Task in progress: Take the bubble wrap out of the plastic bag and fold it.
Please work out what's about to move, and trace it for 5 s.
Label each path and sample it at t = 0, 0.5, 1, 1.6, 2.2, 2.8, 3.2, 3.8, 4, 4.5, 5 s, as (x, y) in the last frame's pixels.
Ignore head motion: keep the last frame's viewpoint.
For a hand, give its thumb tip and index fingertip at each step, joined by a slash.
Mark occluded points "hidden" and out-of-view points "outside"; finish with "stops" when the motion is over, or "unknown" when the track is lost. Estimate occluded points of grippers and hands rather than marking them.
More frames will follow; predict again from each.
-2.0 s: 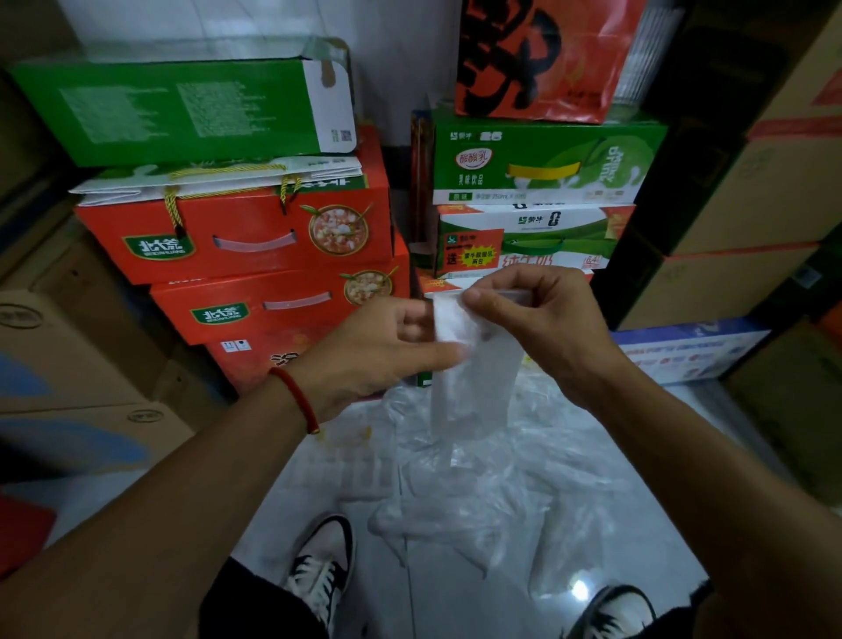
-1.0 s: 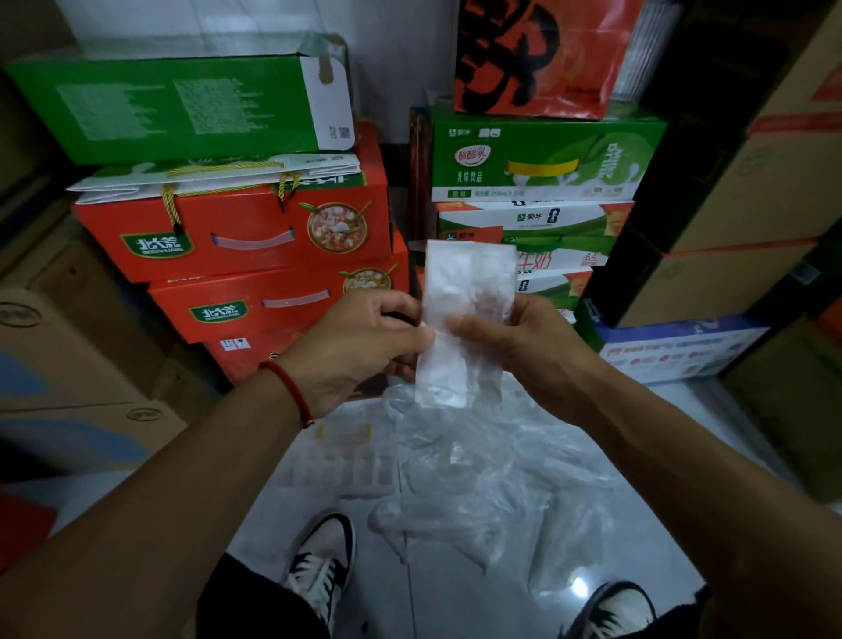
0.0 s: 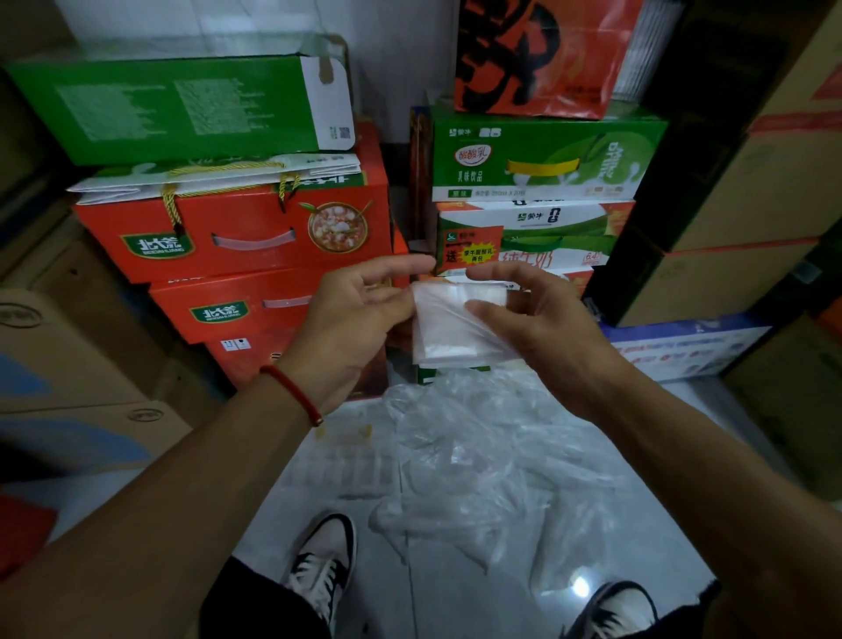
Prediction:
folded translucent plastic wrap: (458, 324) (456, 318) (460, 319) (488, 280) (468, 286) (461, 300) (461, 308) (469, 292) (472, 299) (479, 287) (471, 296)
left hand: (412, 299)/(432, 275) (436, 332)/(445, 326) (446, 264)/(450, 304) (429, 250)/(430, 285) (413, 233)/(413, 276) (423, 242)/(432, 295) (421, 243)/(426, 288) (412, 229)/(412, 277) (419, 233)/(417, 282) (434, 248)/(440, 276) (440, 259)/(458, 272)
right hand: (471, 306)/(471, 273) (466, 301)/(484, 258) (450, 308)/(449, 293) (448, 244)/(454, 290) (523, 221)/(504, 288) (444, 243)/(450, 262) (444, 240)/(451, 285) (521, 208)/(487, 279) (474, 231)/(453, 263) (487, 237)/(480, 254) (483, 253)/(463, 259)

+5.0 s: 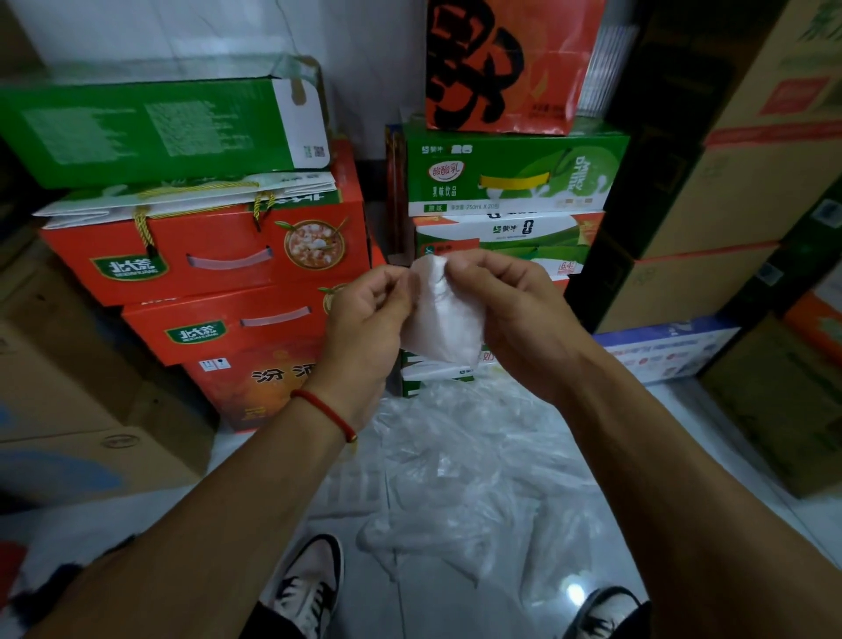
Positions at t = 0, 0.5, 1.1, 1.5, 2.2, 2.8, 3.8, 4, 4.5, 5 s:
folded translucent plastic wrap: (445, 311) (444, 307) (457, 323) (458, 311) (453, 325) (444, 292) (444, 287) (446, 289) (427, 290) (425, 287)
left hand: (413, 275)/(431, 287) (407, 275)/(424, 289) (444, 288)/(458, 274) (419, 257)/(472, 275) (472, 366)/(487, 364) (413, 277)/(431, 298) (419, 301)/(431, 302) (414, 263)/(421, 296) (391, 252)/(396, 293) (387, 250)/(399, 283)
right hand: (454, 269)/(435, 275) (466, 272)/(461, 276) (449, 290)/(442, 257) (456, 272)/(460, 271) (447, 283)/(451, 310) (462, 256)/(460, 284) (454, 281)/(454, 288) (447, 281)/(445, 289) (440, 267)/(428, 293) (431, 277)/(418, 293)

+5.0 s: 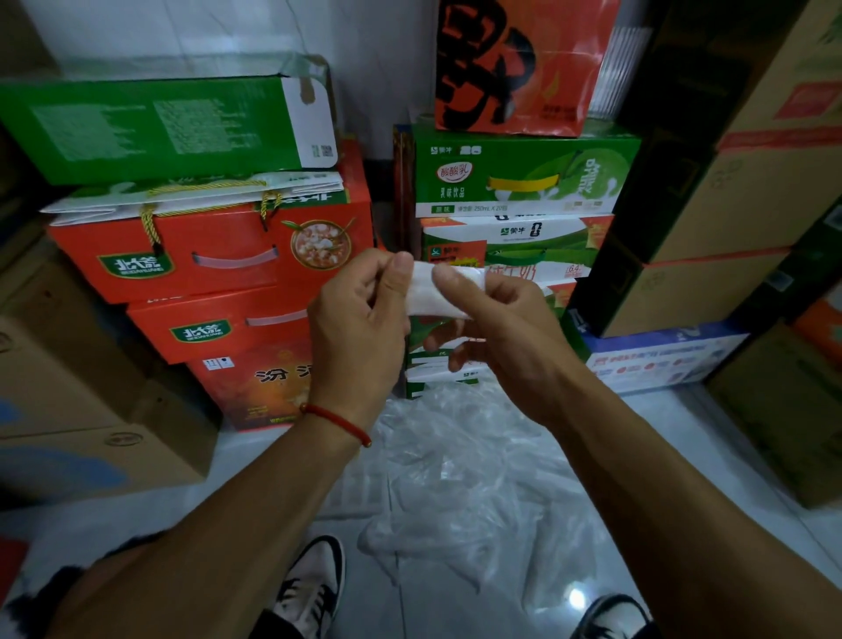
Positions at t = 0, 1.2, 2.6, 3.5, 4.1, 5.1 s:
folded translucent plastic wrap: (434, 290) (442, 290) (447, 308) (447, 322) (452, 327) (405, 385)
left hand: (397, 252)/(407, 285) (408, 297)/(429, 283) (418, 301)/(425, 307) (431, 320)/(435, 335) (433, 338)/(438, 352) (341, 415)/(329, 412)
right hand: (440, 279)/(426, 295) (494, 283)/(455, 281) (475, 304)/(472, 312) (459, 301)/(456, 319) (467, 308)/(465, 321) (422, 362)/(427, 371)

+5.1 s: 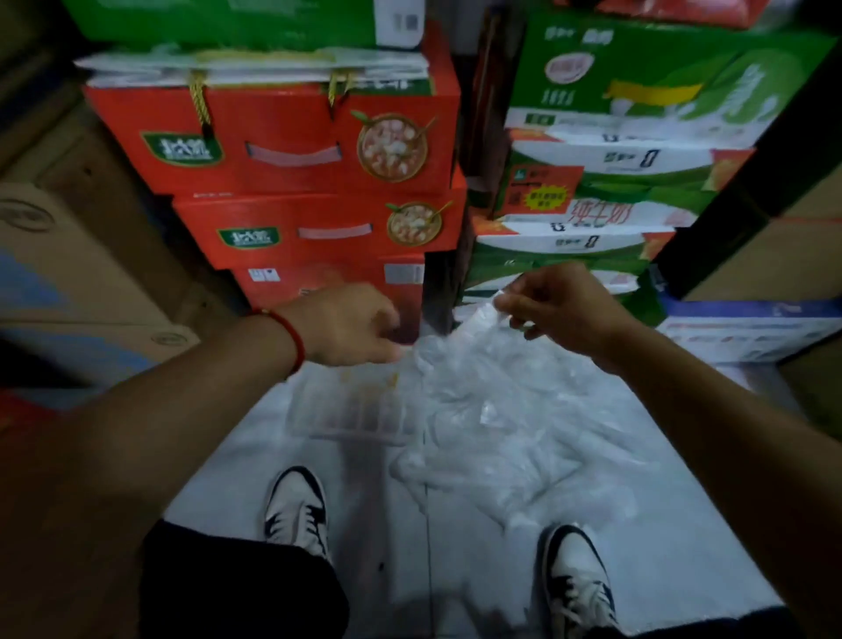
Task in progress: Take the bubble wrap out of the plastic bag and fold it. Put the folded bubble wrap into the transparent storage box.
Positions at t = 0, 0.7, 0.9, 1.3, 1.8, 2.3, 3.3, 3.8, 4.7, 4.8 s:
folded translucent plastic wrap: (476, 323) (411, 402) stops
left hand: (407, 347)/(391, 340) (346, 336)/(334, 335) (341, 343)/(323, 352) (350, 343)/(331, 349) (360, 343)/(343, 347) (367, 344)/(349, 351) (380, 345)/(369, 344) (390, 344)/(379, 341) (390, 346)/(381, 337) (394, 348)/(381, 346)
right hand: (501, 299)/(505, 310) (408, 402)/(409, 398) (411, 404)/(412, 401) (423, 414)/(425, 416) (418, 410)/(423, 407) (407, 413)/(411, 397) (415, 427)/(419, 414) (404, 436)/(409, 412) (400, 408)/(411, 399) (415, 409)/(423, 403)

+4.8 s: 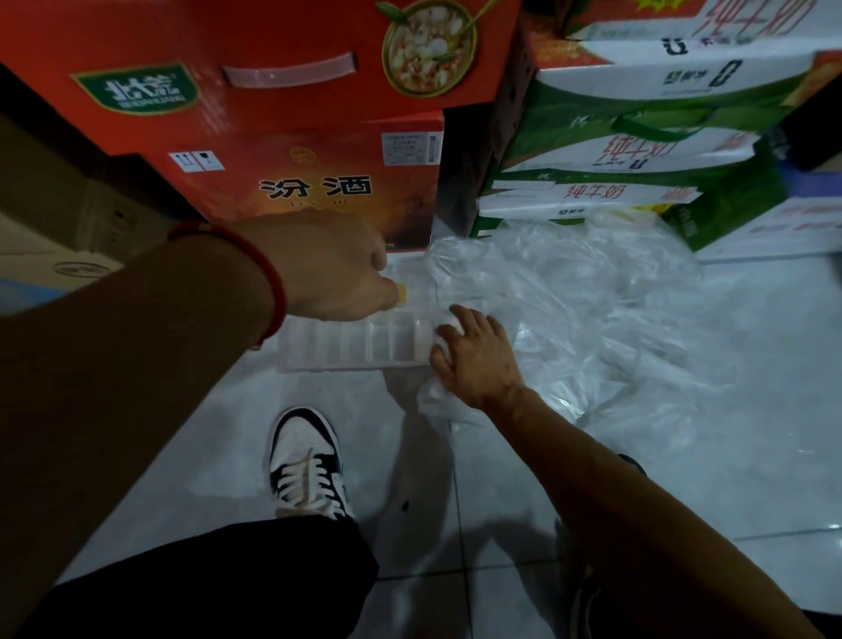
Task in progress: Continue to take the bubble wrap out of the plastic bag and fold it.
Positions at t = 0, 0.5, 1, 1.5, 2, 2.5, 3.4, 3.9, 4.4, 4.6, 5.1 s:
thin clear plastic bag: hidden (544, 319) outside outside outside (821, 124) (583, 133) (479, 40) (408, 97) (421, 113) (440, 61)
left hand: (409, 286)/(386, 277) (441, 270)/(417, 270) (762, 203)/(827, 147) unknown
right hand: (433, 344)/(441, 332) (568, 300)/(561, 306) outside outside unknown

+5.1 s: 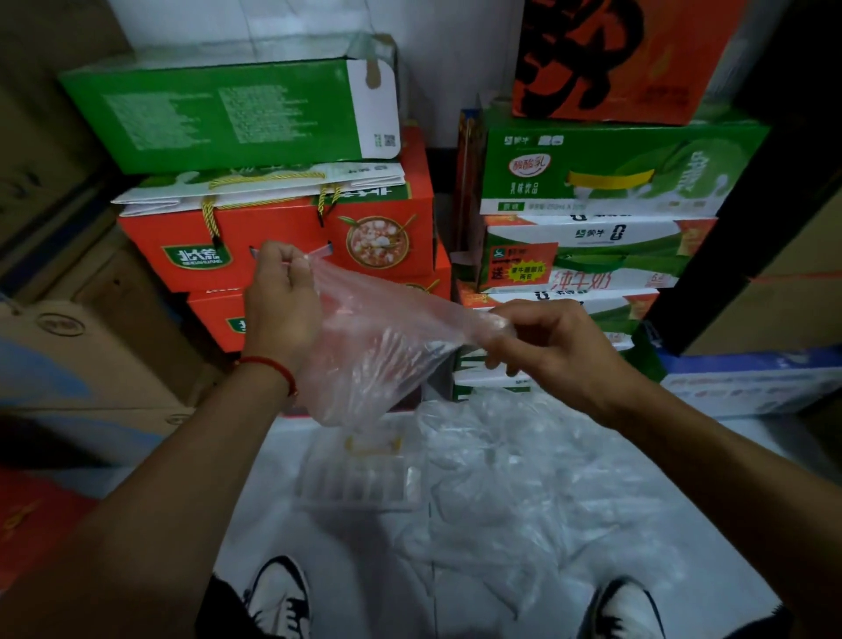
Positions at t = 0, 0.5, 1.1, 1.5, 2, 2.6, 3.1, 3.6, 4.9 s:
thin clear plastic bag: (379, 336) (389, 331) (406, 321) (411, 311) (410, 320) (422, 321) (452, 390) (444, 341) (442, 359)
left hand: (297, 254)/(305, 263) (289, 245)/(296, 253) (299, 244)/(304, 255) (302, 249)/(307, 257) (291, 249)/(296, 258) (324, 243)/(325, 252) (445, 300)/(433, 295) (407, 322)/(409, 334) (380, 286)/(393, 282)
right hand: (478, 334)/(475, 343) (535, 311)/(530, 377) (552, 303)/(555, 319) (563, 301)/(558, 301) (568, 294)/(558, 291) (582, 282)/(573, 294) (461, 297)/(471, 321) (432, 383)/(434, 328) (477, 359)/(470, 346)

